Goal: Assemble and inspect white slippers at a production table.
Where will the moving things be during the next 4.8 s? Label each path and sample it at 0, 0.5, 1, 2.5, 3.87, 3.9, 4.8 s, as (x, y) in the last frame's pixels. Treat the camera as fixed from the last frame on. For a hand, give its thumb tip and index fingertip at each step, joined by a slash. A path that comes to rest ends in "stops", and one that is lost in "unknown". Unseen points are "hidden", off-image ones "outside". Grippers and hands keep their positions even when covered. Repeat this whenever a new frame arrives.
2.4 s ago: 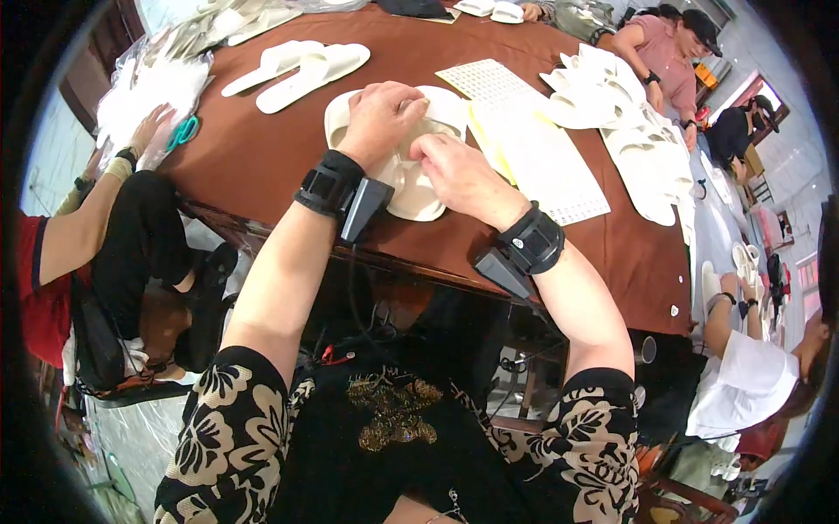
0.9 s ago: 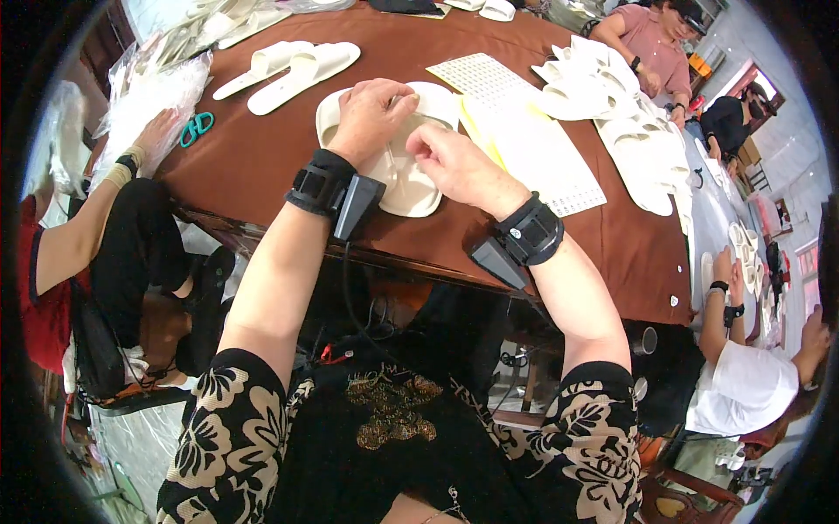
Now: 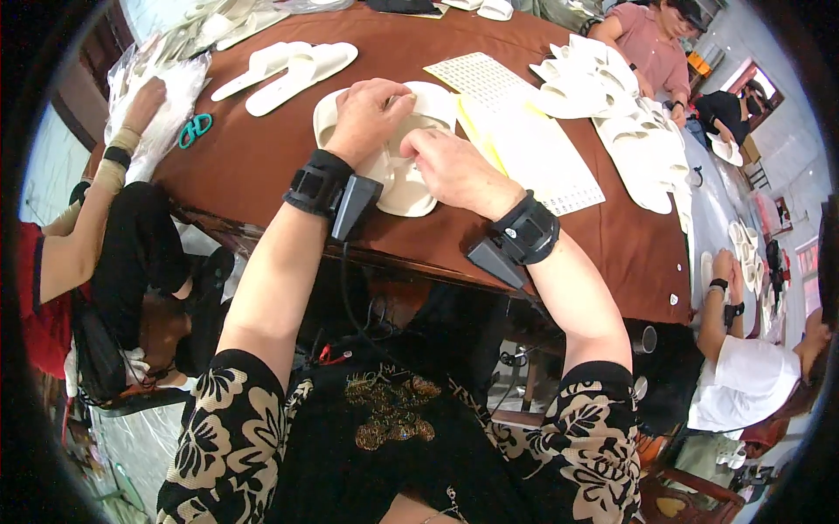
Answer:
right hand: (422, 158)/(414, 152) (419, 158)/(413, 153) (421, 154)/(415, 150) (505, 127)/(497, 121) (500, 130)/(496, 120) (500, 130)/(496, 119) (509, 136)/(498, 131)

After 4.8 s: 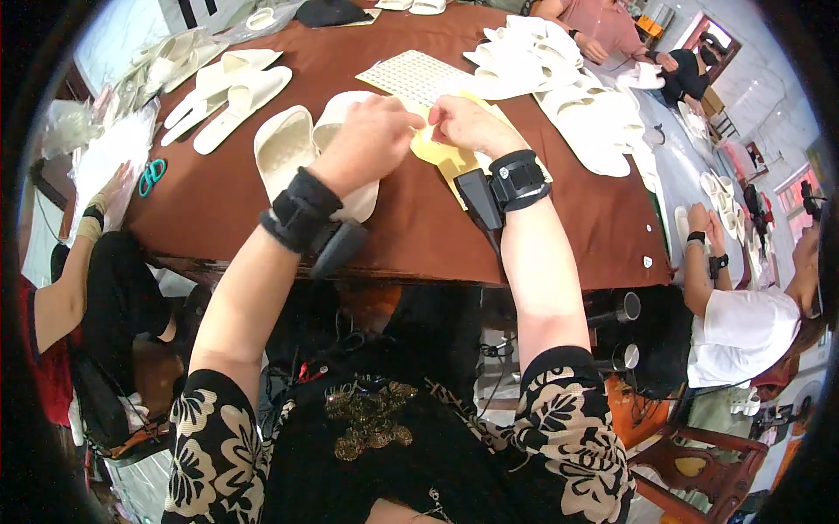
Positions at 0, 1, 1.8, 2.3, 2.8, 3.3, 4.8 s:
white slide slipper: (288, 160) (288, 160) (288, 160) (288, 160) (288, 160) (296, 177) (288, 169)
left hand: (406, 134)/(417, 127) (412, 149)/(430, 147) (411, 152)/(426, 152) (410, 153)/(424, 153) (344, 92)/(357, 80) (317, 122)/(320, 110) (280, 85)/(292, 91)
right hand: (447, 127)/(436, 124) (448, 114)/(444, 108) (453, 128)/(449, 127) (444, 132)/(438, 125) (409, 128)/(408, 120) (371, 163)/(367, 156) (376, 138)/(372, 134)

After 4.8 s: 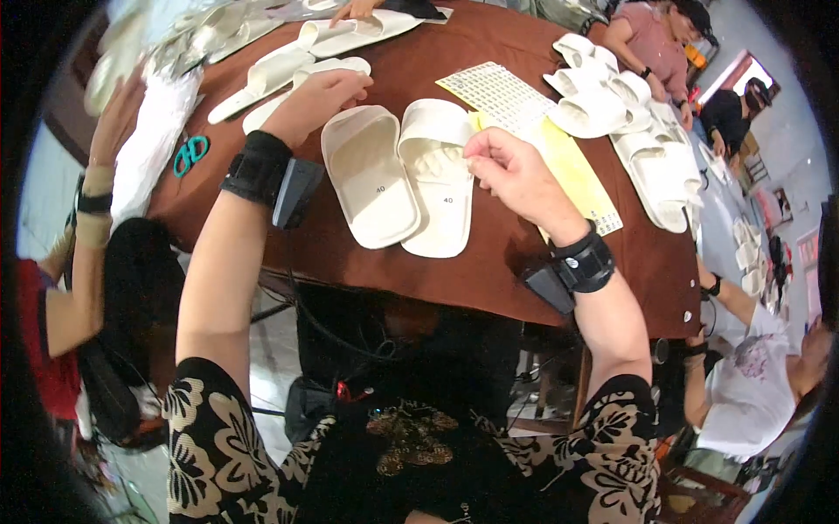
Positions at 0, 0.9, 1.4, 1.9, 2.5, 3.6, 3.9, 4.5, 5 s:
white slide slipper: (368, 177) (363, 181) (377, 136) (365, 127) (443, 104) hidden hidden hidden hidden
white slide slipper: (437, 177) (448, 169) (520, 106) (435, 143) (473, 98) hidden hidden hidden hidden
white slide slipper: (299, 89) (299, 89) (299, 89) (299, 89) (312, 91) (332, 91) (362, 100) (378, 133) (379, 130)
white slide slipper: (260, 83) (260, 83) (260, 83) (260, 83) (260, 83) (260, 83) (260, 83) (328, 74) (327, 85)
left hand: (365, 80)/(373, 87) (354, 119)/(353, 126) (340, 95)/(337, 112) (334, 95)/(330, 99) (302, 81)/(305, 83) (331, 125)/(312, 98) (344, 135)/(333, 102) (296, 82)/(295, 67) (301, 104)/(304, 98)
right hand: (471, 162)/(467, 157) (454, 137)/(460, 99) (608, 100)/(612, 113) (466, 142)/(457, 138) (519, 124)/(517, 120) (511, 132)/(500, 126) (470, 134)/(463, 124) (427, 148)/(420, 133) (418, 138)/(412, 129)

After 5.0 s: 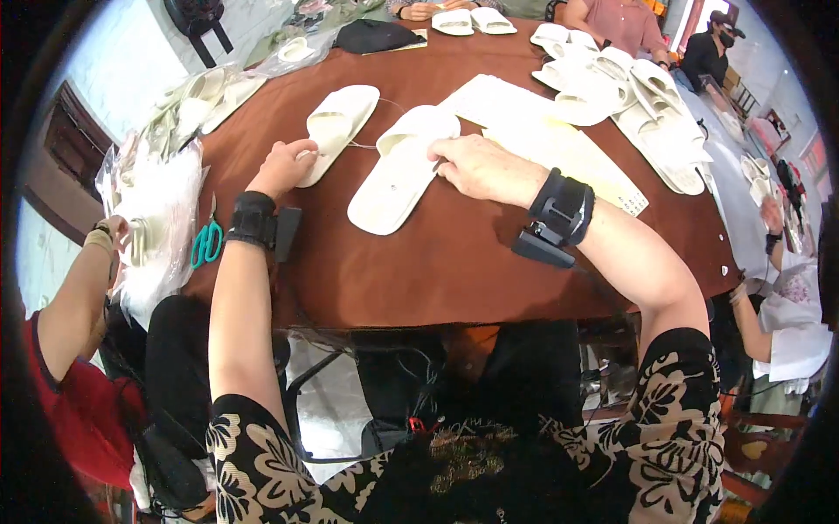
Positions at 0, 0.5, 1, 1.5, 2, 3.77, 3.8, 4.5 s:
white slide slipper: (404, 168) (446, 182) (463, 181) (473, 183) stops
white slide slipper: (333, 132) (374, 180) (400, 196) (395, 188) stops
left hand: (313, 157)/(313, 151) (356, 210)/(368, 195) (398, 178)/(410, 171) (438, 149)/(436, 134) stops
right hand: (444, 167)/(436, 160) (472, 158)/(467, 152) (497, 161)/(486, 152) (482, 191)/(470, 183) (482, 188)/(465, 182) (487, 185)/(467, 180) (488, 185)/(467, 180) (480, 186)/(473, 180)

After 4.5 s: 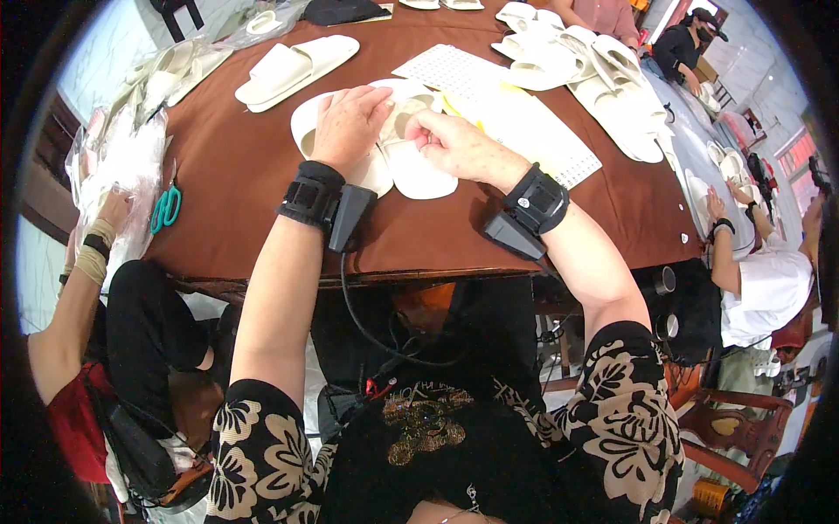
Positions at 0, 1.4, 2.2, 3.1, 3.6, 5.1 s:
right hand: (424, 144)/(418, 139) (415, 144)/(407, 138) (417, 144)/(408, 139) (526, 139)/(518, 131) (520, 133)/(515, 129) (538, 154)/(531, 139)

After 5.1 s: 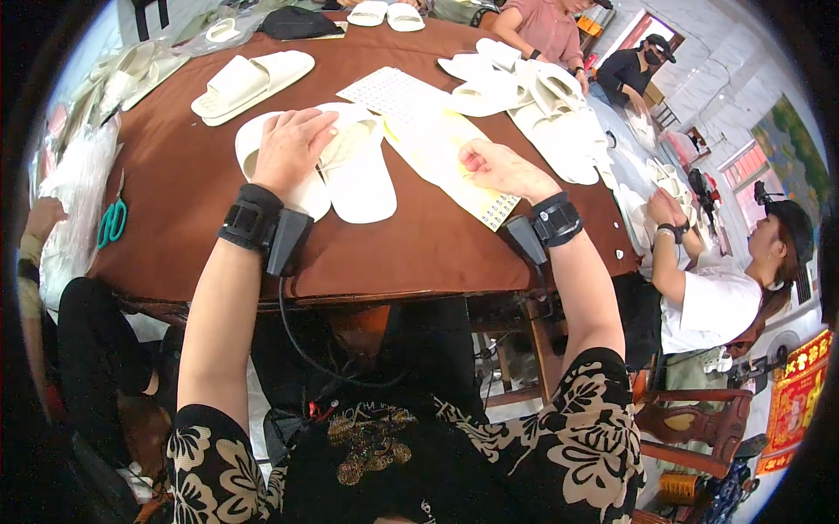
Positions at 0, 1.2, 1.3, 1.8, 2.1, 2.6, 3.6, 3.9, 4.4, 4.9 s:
white slide slipper: (355, 164) (355, 164) (355, 164) (355, 164) (355, 164) (350, 162) (410, 45) (548, 25) (513, 57) hidden
white slide slipper: (282, 166) (282, 166) (282, 166) (282, 166) (282, 166) (282, 166) (329, 125) hidden hidden hidden
left hand: (328, 133)/(331, 118) (329, 134)/(332, 118) (329, 133)/(332, 118) (332, 134)/(334, 118) (333, 133)/(333, 119) (290, 104)/(292, 96) (253, 114)/(251, 115) (254, 114)/(252, 113) (179, 134)/(184, 139) (163, 135)/(170, 131)
right hand: (474, 178)/(468, 164) (432, 163)/(430, 155) (424, 164)/(422, 155) (373, 174)/(365, 166) (372, 174)/(365, 163) (371, 134)/(372, 118) (438, 13)/(440, 16) (585, 24)/(586, 34) (510, 67)/(509, 61) (431, 103)/(430, 90)

